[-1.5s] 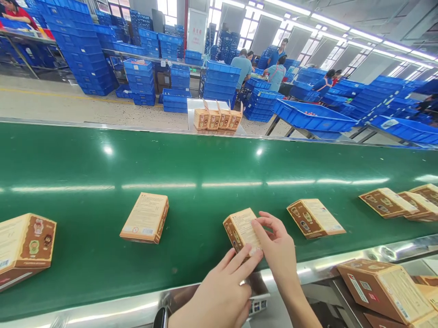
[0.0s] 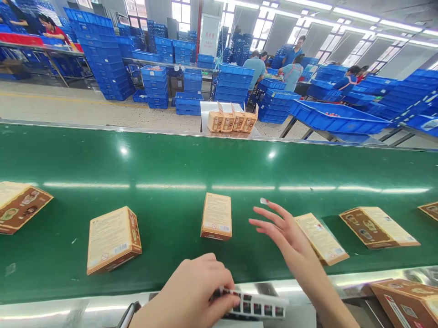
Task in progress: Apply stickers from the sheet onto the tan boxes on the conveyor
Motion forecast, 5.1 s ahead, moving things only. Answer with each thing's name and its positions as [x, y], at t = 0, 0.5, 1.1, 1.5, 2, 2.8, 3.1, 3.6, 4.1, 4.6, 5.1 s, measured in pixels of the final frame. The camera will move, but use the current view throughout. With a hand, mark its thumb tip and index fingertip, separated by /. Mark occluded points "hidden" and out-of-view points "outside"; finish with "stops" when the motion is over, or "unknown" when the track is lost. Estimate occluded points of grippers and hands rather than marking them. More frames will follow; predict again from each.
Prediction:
white sticker sheet: [252, 305] [243, 277] [261, 281] [275, 278] [254, 299] [244, 305] [251, 307] [262, 307] [231, 304] [216, 277] [208, 271]
left hand: [231, 297]/[231, 304] [227, 272]/[226, 280] [248, 270]/[247, 279] [259, 271]/[256, 277] [241, 282]/[241, 296] [225, 296]/[221, 306] [237, 297]/[230, 304] [253, 296]/[245, 301] [231, 285]/[231, 300] [198, 263]/[199, 279] [188, 261]/[193, 272]
right hand: [265, 224]/[262, 206] [238, 201]/[238, 206] [251, 200]/[255, 201] [278, 217]/[274, 216] [273, 274]/[263, 276] [228, 219]/[230, 226] [237, 221]/[241, 229] [264, 215]/[267, 209] [255, 285]/[242, 280] [249, 230]/[241, 221] [194, 187]/[194, 185]

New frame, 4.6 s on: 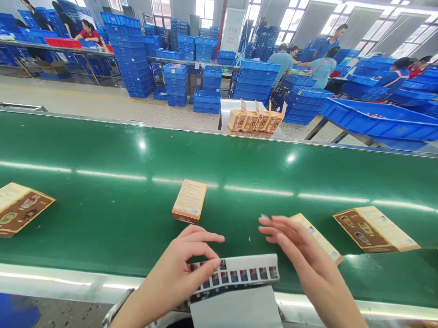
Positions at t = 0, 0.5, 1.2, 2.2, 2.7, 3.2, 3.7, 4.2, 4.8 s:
white sticker sheet: [236, 278] [225, 269] [240, 266] [291, 318] outside hidden hidden hidden hidden
left hand: [218, 260]/[218, 277] [206, 257]/[210, 268] [225, 253]/[231, 265] [294, 296]/[292, 308] outside outside outside unknown
right hand: [274, 235]/[264, 224] [215, 184]/[213, 182] [227, 189]/[228, 193] [332, 310]/[310, 304] outside unknown

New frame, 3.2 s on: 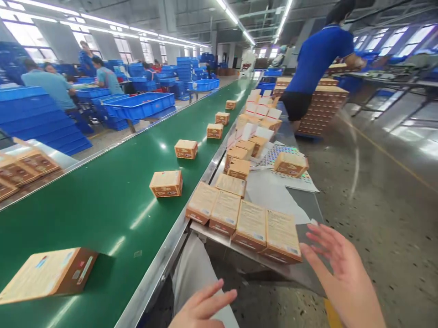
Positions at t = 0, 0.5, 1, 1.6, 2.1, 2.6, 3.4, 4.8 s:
closed tan and brown box: [283, 235] [285, 225] [286, 227] [288, 229] [215, 234] [152, 239] [182, 182] [182, 182]
left hand: outside [284, 295]/[274, 290] [297, 284]/[289, 275] [300, 289]/[296, 278] unknown
right hand: [299, 244]/[308, 227] [299, 214]/[290, 214] [288, 213]/[287, 220] [293, 211]/[302, 208] unknown

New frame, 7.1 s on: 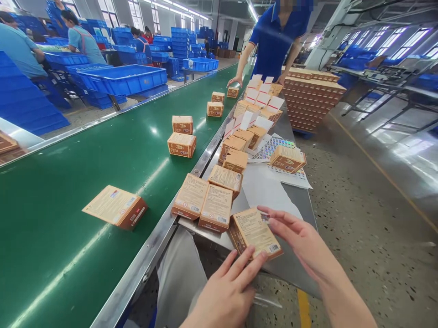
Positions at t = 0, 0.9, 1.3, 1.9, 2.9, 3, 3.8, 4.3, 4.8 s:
closed tan and brown box: [255, 234] [257, 234] [257, 231] [160, 242] [107, 224] stops
left hand: [254, 293]/[253, 289] [255, 290]/[257, 287] [255, 287]/[255, 282] outside outside outside unknown
right hand: [271, 215]/[264, 217] [258, 219]/[262, 229] [269, 208]/[279, 206] [167, 236]/[174, 199] outside outside outside unknown

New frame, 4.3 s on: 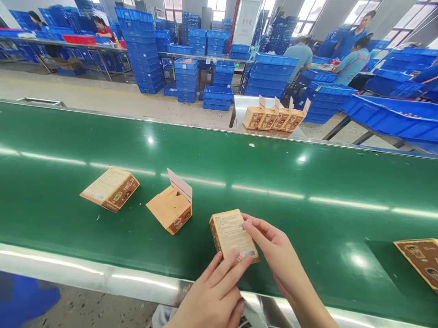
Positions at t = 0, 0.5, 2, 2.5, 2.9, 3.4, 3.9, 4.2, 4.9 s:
white sticker sheet: hidden hidden hidden hidden outside [304, 317] [297, 307] [295, 308] [303, 306]
left hand: [240, 293]/[238, 298] [264, 300]/[263, 293] unknown
right hand: [244, 220]/[241, 232] [256, 223]/[253, 229] unknown

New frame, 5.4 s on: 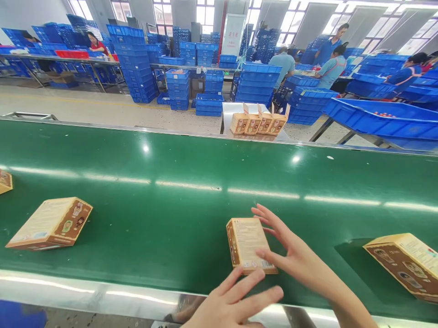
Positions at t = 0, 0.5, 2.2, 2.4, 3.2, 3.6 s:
white sticker sheet: hidden hidden [297, 324] outside outside outside
left hand: outside [282, 325]/[272, 323] outside outside outside outside
right hand: [259, 244]/[256, 208] [283, 234]/[279, 241] outside/[312, 327] outside outside outside

